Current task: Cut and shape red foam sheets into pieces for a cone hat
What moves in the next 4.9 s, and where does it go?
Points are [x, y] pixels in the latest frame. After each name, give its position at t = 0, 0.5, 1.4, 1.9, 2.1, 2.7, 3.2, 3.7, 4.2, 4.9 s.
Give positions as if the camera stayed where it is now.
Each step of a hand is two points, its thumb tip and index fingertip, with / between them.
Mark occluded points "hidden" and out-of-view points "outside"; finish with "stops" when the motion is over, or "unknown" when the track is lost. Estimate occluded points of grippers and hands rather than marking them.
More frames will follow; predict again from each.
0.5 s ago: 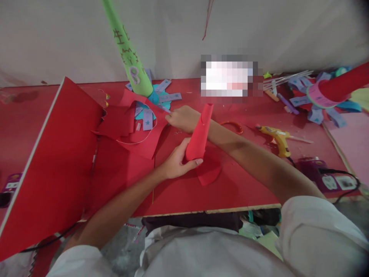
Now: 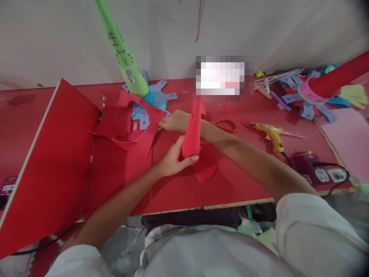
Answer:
red foam cone: [193, 132] [190, 131] [173, 131] [173, 130] [176, 130] [153, 110] [166, 110] [182, 128] [186, 127] [186, 136]
white marker pen: hidden [178, 110] [218, 133] [207, 138] [210, 138] [207, 140] [207, 139] [208, 138] [207, 139] [203, 144]
left hand: [197, 158]/[195, 144] [198, 158]/[196, 144] [196, 156]/[192, 126] [195, 153]/[193, 131] [196, 154]/[194, 133] [161, 116]/[151, 102] [184, 141]/[178, 116] [200, 154]/[198, 130] stops

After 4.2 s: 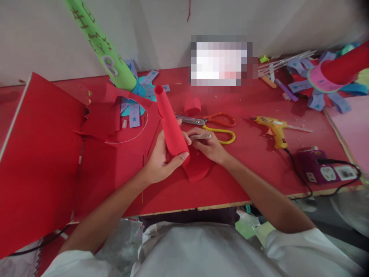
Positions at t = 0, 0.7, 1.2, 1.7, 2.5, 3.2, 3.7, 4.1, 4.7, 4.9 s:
red foam cone: [172, 126] [174, 139] [188, 156] [202, 184] [197, 190] [179, 190] [181, 192] [181, 193] [180, 195] [180, 196]
white marker pen: [200, 137] [195, 143] [193, 133] [189, 137] [189, 136] [188, 139] [187, 140] [189, 140] [193, 139] [194, 139]
left hand: [189, 156]/[186, 129] [189, 158]/[183, 130] [187, 162]/[185, 135] [187, 168]/[187, 140] [186, 166]/[183, 152] [191, 171]/[179, 155] [191, 169]/[182, 155] [191, 166]/[181, 156] stops
right hand: [187, 139]/[185, 140] [185, 147]/[179, 146] [184, 135]/[185, 137] [182, 138]/[181, 139] [182, 136]/[182, 139] [180, 142]/[183, 145] [178, 142]/[181, 146] [184, 143]/[185, 145] [190, 143]/[190, 144] [191, 143]/[192, 144]

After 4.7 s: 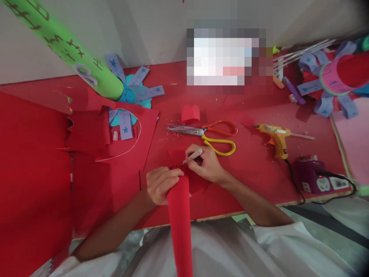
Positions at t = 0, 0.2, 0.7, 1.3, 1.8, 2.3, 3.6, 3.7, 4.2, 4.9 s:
red foam cone: [180, 220] [181, 221] [180, 223] [93, 145] [122, 138] [126, 143] stops
white marker pen: [193, 156] [194, 156] [196, 158] [196, 157] [197, 157] [197, 158] [195, 166] [195, 168] [192, 175] [209, 158]
left hand: [190, 192]/[180, 182] [190, 192]/[179, 183] [191, 191]/[179, 182] [136, 156]/[119, 143] [136, 156]/[141, 150] [172, 158]/[179, 158] [173, 157]/[178, 157] [172, 157]/[178, 158] [175, 158]/[179, 158] [172, 156]/[178, 154]
right hand: [189, 160]/[190, 162] [191, 161]/[191, 163] [193, 161]/[193, 165] [192, 160]/[193, 164] [191, 161]/[193, 165] [193, 161]/[193, 165] [191, 171]/[193, 175] [190, 173]/[193, 177] [186, 178]/[190, 183] [202, 157]/[201, 159]

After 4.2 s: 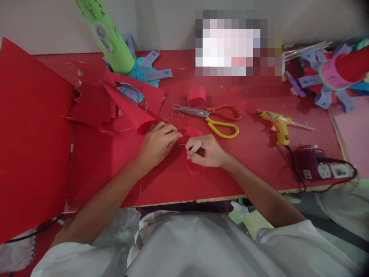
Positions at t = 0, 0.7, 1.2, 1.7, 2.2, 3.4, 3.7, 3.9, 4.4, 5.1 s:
white marker pen: [194, 149] [214, 128] [204, 135] [202, 135] [202, 135] [197, 145] [195, 148] [194, 149] [231, 122] [231, 101]
left hand: [177, 137]/[181, 138] [175, 132]/[181, 132] [178, 139]/[187, 141] [185, 148]/[187, 140] [184, 148]/[187, 139] [183, 148]/[187, 139] [184, 148]/[186, 139] [184, 148]/[186, 139] [178, 135]/[181, 126] [174, 134]/[177, 126]
right hand: [188, 152]/[192, 156] [207, 125]/[204, 132] [196, 135]/[198, 140] [195, 136]/[196, 141] [195, 136]/[197, 141] [188, 148]/[193, 152] [186, 151]/[190, 154] [185, 153]/[189, 154] [215, 122]/[209, 123] [232, 108]/[225, 96]

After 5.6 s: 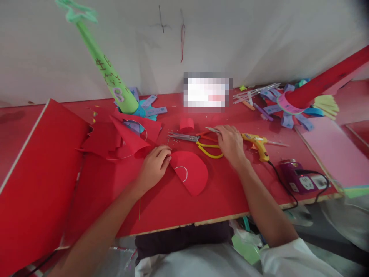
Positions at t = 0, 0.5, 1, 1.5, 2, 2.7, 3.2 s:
white marker pen: [214, 130] [182, 138] [156, 143] [156, 143] [156, 143] hidden hidden
red foam semicircle: [191, 171] [191, 171] [191, 171] [186, 156] [190, 167] [168, 137] [174, 139]
scissors with yellow and red handles: [197, 139] [197, 139] [197, 139] [197, 139] [199, 140] [210, 141] [209, 144]
left hand: [168, 156]/[171, 157] [175, 165]/[180, 160] [172, 163]/[176, 164] [161, 152]/[163, 153] [160, 160]/[163, 159] [143, 147]/[142, 149] [151, 149]/[149, 150]
right hand: [220, 134]/[214, 131] [184, 139]/[182, 137] [193, 134]/[194, 139] [209, 147]/[205, 139] [212, 143]/[206, 137] [196, 154]/[201, 152] [193, 152]/[201, 153]

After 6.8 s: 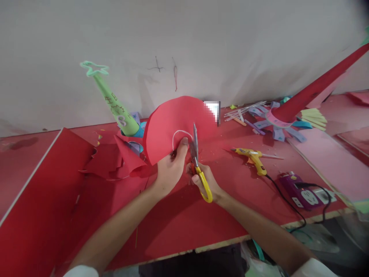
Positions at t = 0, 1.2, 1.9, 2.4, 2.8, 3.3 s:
red foam semicircle: [180, 123] [176, 120] [174, 117] [175, 114] stops
left hand: [189, 137]/[180, 152] [187, 132]/[174, 153] [183, 131]/[171, 155] [176, 131]/[169, 149] [175, 132]/[170, 147] [173, 130]/[166, 147]
right hand: [193, 178]/[189, 176] [192, 176]/[193, 180] stops

